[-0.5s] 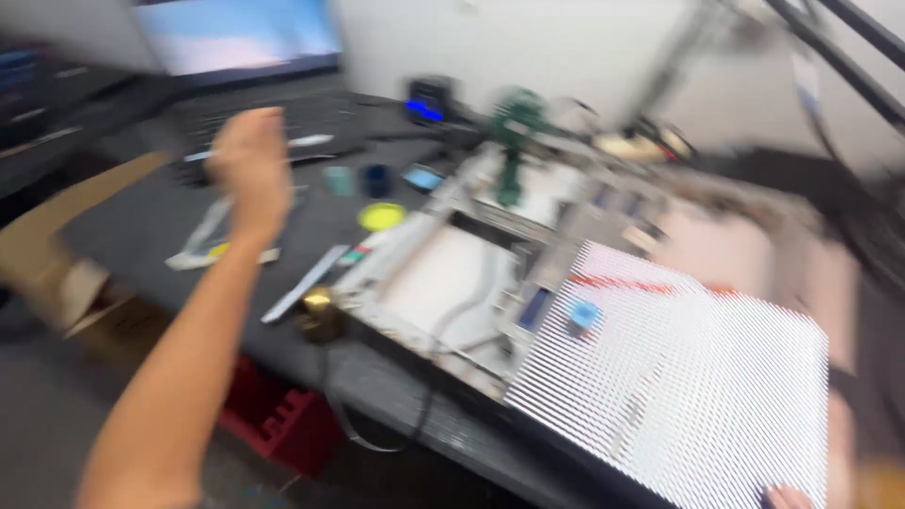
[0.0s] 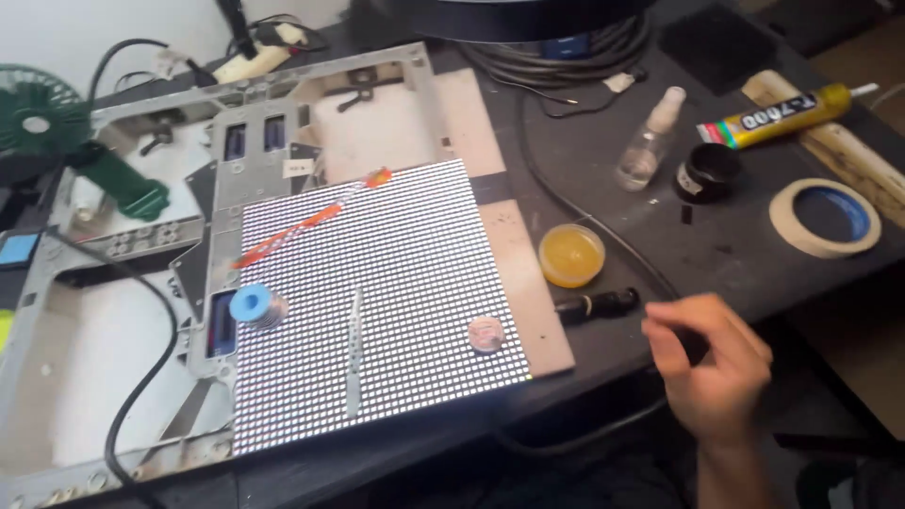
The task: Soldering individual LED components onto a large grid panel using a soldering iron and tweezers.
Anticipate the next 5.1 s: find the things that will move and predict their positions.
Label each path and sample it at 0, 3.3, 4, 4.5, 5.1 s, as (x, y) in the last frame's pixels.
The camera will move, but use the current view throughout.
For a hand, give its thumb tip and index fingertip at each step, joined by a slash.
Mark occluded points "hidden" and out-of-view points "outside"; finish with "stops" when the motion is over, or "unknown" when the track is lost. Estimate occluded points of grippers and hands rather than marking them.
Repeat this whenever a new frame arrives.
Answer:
silver curved tweezers: (353, 353) (410, 490) (482, 413) (511, 400) (510, 399)
black tweezers: hidden hidden (598, 363) (584, 356) (580, 352)
left hand: (220, 483)/(231, 440) outside (522, 364)/(507, 360) (534, 347)/(526, 361) (535, 341)/(527, 363)
right hand: (657, 324)/(653, 320) (619, 431)/(579, 434) (586, 355)/(566, 347) (580, 359)/(578, 351) (576, 360)/(574, 347)

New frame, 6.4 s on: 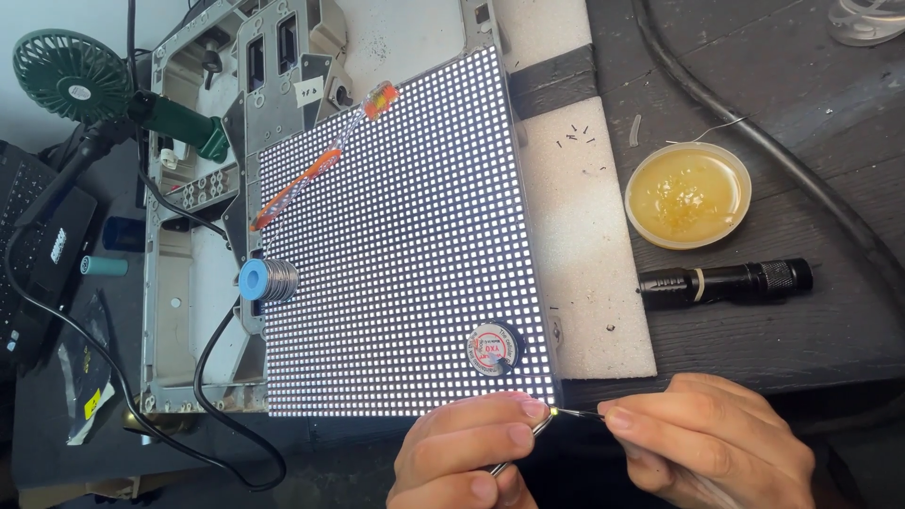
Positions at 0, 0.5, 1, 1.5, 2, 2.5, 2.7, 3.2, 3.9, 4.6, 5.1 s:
right hand: (617, 444)/(611, 417) (620, 430)/(617, 411) (618, 421)/(610, 405) (614, 431)/(608, 405) stops

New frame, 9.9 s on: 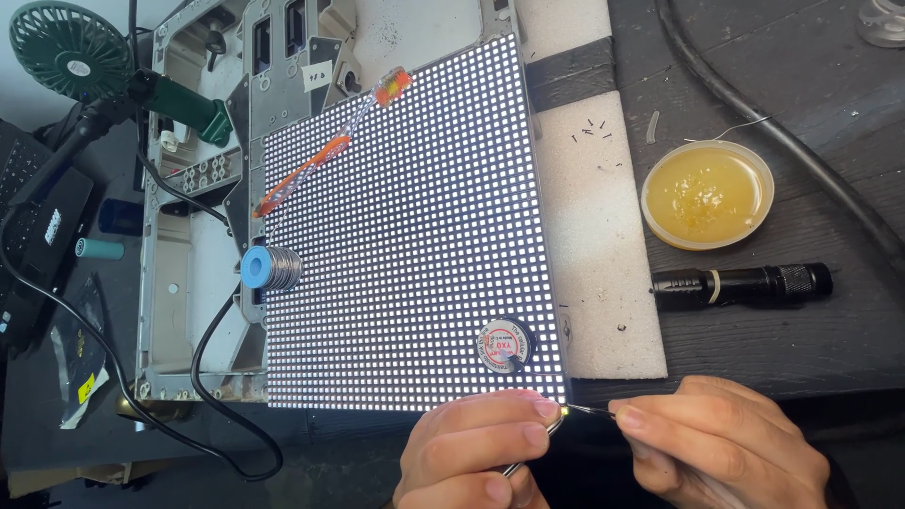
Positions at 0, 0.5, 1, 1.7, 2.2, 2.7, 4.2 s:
silver curved tweezers: (513, 467) (515, 466) (515, 474) (492, 477) (485, 485) outside (391, 468)
black tweezers: (635, 418) (640, 419) (673, 432) (634, 434) (627, 439) (677, 437) (652, 458)
left hand: (515, 460)/(498, 483) (517, 463)/(500, 485) (518, 469)/(501, 488) (493, 469)/(476, 489) (487, 488)/(469, 498) outside (419, 499)/(419, 486)
right hand: (625, 442)/(625, 415) (633, 426)/(631, 410) (679, 458)/(660, 422) (643, 446)/(646, 435) (640, 452)/(649, 440) (683, 450)/(710, 444) (595, 440)/(628, 434)

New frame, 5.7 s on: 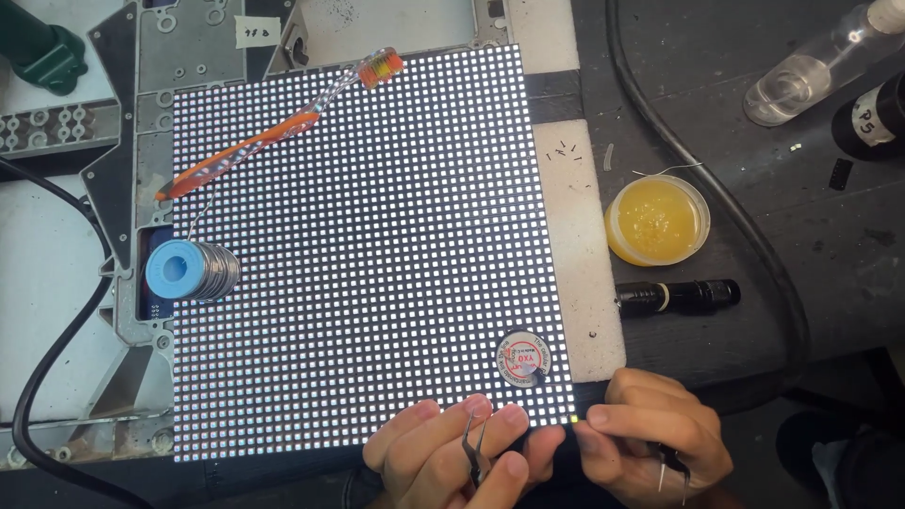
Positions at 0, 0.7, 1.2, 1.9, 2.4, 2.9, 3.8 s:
black tweezers: (667, 460) (659, 462) (659, 462) (657, 465) (658, 466) (669, 463) (872, 387)
left hand: (556, 438)/(513, 458) (554, 440)/(511, 457) (553, 439)/(511, 456) (549, 443)/(510, 457) (549, 442)/(510, 458) (552, 443)/(513, 458) (559, 480)/(538, 473)
right hand: (577, 427)/(596, 417) (566, 425)/(579, 411) (567, 422)/(582, 409) (566, 427)/(583, 414) (566, 425)/(584, 414) (573, 429)/(591, 418) (895, 448)/outside

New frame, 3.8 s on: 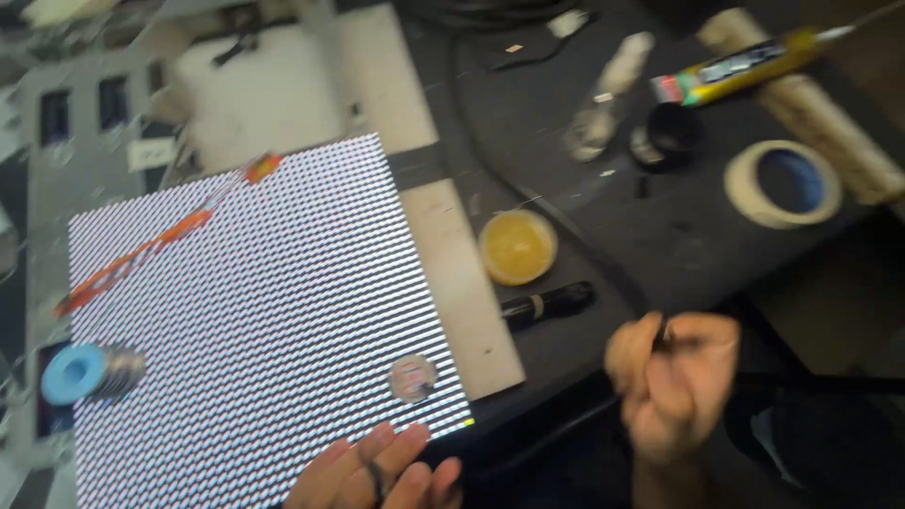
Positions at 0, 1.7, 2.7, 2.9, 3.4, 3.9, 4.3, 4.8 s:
silver curved tweezers: (378, 484) outside (384, 493) (387, 489) (397, 490) (399, 492) (394, 506) outside
black tweezers: (663, 335) (607, 259) stops
left hand: (452, 477)/(421, 468) outside outside/(390, 496) (385, 508)/(375, 502) outside/(381, 501) outside/(381, 502) outside outside
right hand: (655, 368)/(672, 335) outside (424, 437)/(443, 390) (424, 434)/(443, 390) (428, 435)/(446, 388) (428, 439)/(450, 388) (468, 457)/(472, 406) (526, 419)/(519, 438)

